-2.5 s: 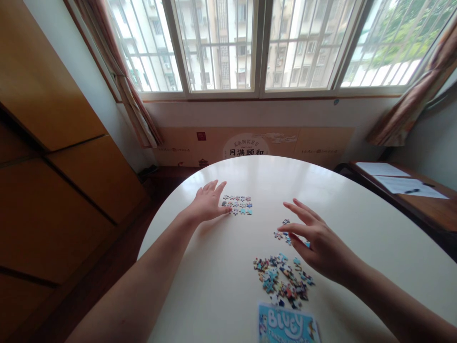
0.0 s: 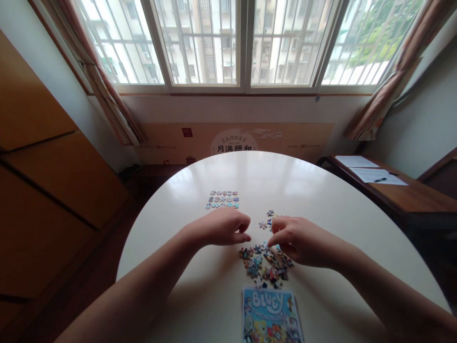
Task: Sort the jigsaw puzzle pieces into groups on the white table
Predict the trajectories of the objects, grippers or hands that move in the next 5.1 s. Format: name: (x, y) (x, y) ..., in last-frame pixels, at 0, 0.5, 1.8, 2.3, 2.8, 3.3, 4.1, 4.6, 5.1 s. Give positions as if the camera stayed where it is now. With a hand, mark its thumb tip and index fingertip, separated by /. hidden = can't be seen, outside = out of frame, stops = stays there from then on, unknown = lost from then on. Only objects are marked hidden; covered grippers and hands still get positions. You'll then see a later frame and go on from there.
light blue puzzle piece: (266, 248) (254, 232) (200, 218) (204, 220) (205, 215) stops
left hand: (247, 240)/(238, 237) (243, 242)/(235, 238) (196, 221)/(195, 219) (202, 220)/(194, 222) (205, 217)/(193, 221) (200, 220)/(192, 221) (207, 218)/(193, 220) stops
right hand: (284, 242)/(270, 253) (271, 236)/(257, 240) (276, 226)/(264, 230) (275, 228)/(263, 231) (275, 228)/(263, 232) (275, 229)/(262, 233) (274, 231)/(260, 235) stops

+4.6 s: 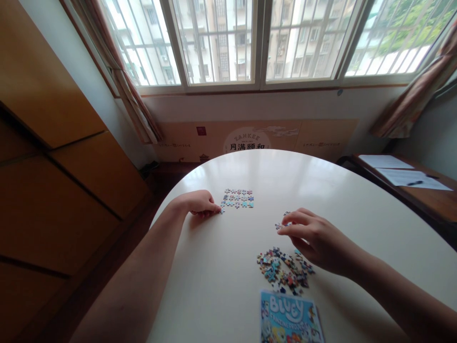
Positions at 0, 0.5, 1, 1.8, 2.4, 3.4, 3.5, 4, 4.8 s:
dark blue puzzle piece: hidden hidden hidden (275, 249) (269, 232) (250, 225) (249, 222) (252, 213) (252, 212)
left hand: (224, 215)/(209, 215) (223, 214)/(209, 215) (223, 213)/(210, 214) (264, 250)/(245, 240) (264, 234)/(270, 233) (243, 225)/(249, 227) (242, 222)/(248, 224) (246, 213)/(250, 215) (252, 217)/(251, 218)
right hand: (293, 233)/(278, 237) (293, 233)/(278, 238) (294, 233)/(279, 236) (292, 245)/(278, 255) (294, 239)/(272, 236) (300, 233)/(286, 238) (300, 234)/(285, 238) (300, 232)/(283, 235) (295, 241)/(275, 245)

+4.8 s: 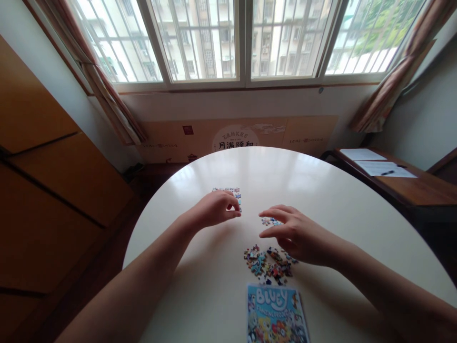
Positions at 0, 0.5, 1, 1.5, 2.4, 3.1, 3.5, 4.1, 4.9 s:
dark multicolored puzzle piece: hidden hidden (247, 252) (249, 251) (238, 218) (232, 222) (229, 224) (230, 213) (232, 209)
left hand: (239, 216)/(238, 216) (249, 248)/(238, 243) (242, 227)/(231, 226) (250, 253)/(244, 244) (232, 220)/(228, 227) (230, 228)/(224, 229) (224, 227)/(228, 224) (223, 212)/(228, 214) (226, 210)/(229, 214)
right hand: (280, 236)/(261, 241) (273, 236)/(261, 237) (267, 236)/(269, 237) (274, 230)/(265, 231) (279, 223)/(268, 227) (277, 227)/(267, 231) stops

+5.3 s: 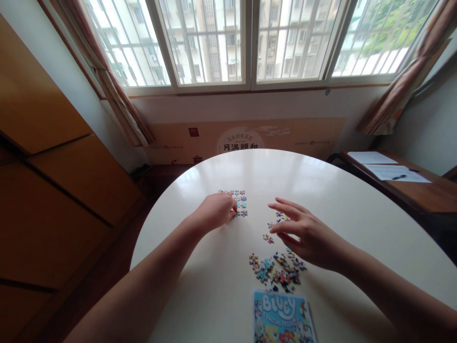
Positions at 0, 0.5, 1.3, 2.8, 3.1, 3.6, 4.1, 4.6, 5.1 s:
dark and orange puzzle piece: hidden hidden hidden (274, 253) (274, 247) (268, 227) (217, 210) (220, 218) (222, 220)
left hand: (232, 213)/(235, 216) (231, 213)/(235, 216) (247, 229)/(238, 228) (257, 251)/(241, 248) (261, 246)/(249, 245) (263, 228)/(264, 229) (220, 206)/(217, 209) (215, 211)/(219, 211) (221, 219)/(221, 218)
right hand: (284, 232)/(272, 237) (284, 230)/(274, 234) (291, 243)/(282, 252) (279, 255)/(276, 254) (276, 246)/(277, 247) (276, 231)/(273, 231) (284, 225)/(274, 224) (284, 227)/(274, 227) (284, 228)/(273, 229)

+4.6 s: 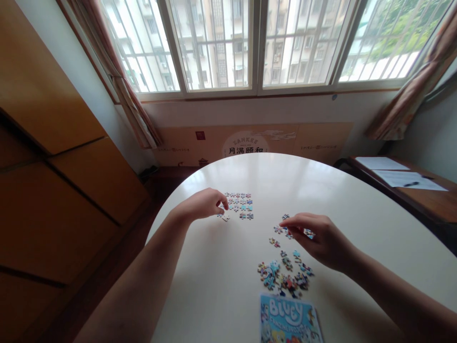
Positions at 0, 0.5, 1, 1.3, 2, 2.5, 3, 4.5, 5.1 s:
left hand: (222, 213)/(225, 212) (228, 220)/(227, 219) (226, 219)/(226, 218) (227, 220)/(228, 217) (218, 207)/(214, 208) (219, 215)/(208, 215) (220, 215)/(208, 215) (232, 215)/(217, 214) (230, 213)/(215, 214)

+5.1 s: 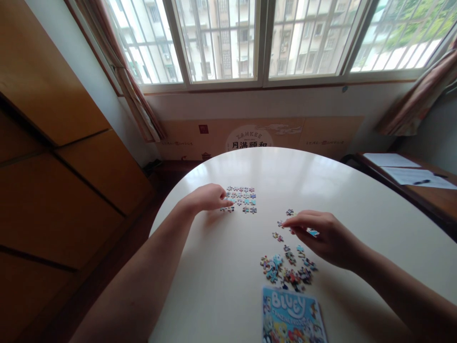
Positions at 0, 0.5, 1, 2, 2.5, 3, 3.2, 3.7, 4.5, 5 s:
pink and orange puzzle piece: hidden hidden hidden (266, 260) (267, 261) (266, 242) (267, 237) (273, 231) stops
blue patterned puzzle piece: hidden hidden hidden (276, 261) (275, 260) (286, 238) (291, 232) hidden hidden hidden
small multicolored puzzle piece: hidden hidden hidden hidden hidden hidden hidden hidden (278, 259) (284, 237)
left hand: (233, 206)/(218, 207) (233, 209)/(218, 206) (233, 209)/(218, 205) (263, 249)/(244, 233) (265, 258)/(249, 242) (265, 241)/(247, 237) (265, 235)/(249, 234) (268, 226)/(252, 228) (264, 251)/(249, 254) (271, 248)/(254, 246)
right hand: (295, 229)/(283, 230) (295, 229)/(283, 231) (294, 230)/(283, 231) (287, 262)/(279, 263) (281, 264)/(276, 263) (290, 242)/(286, 241) (295, 234)/(293, 235) (284, 255)/(279, 256) (282, 259)/(282, 264) (292, 237)/(290, 239)

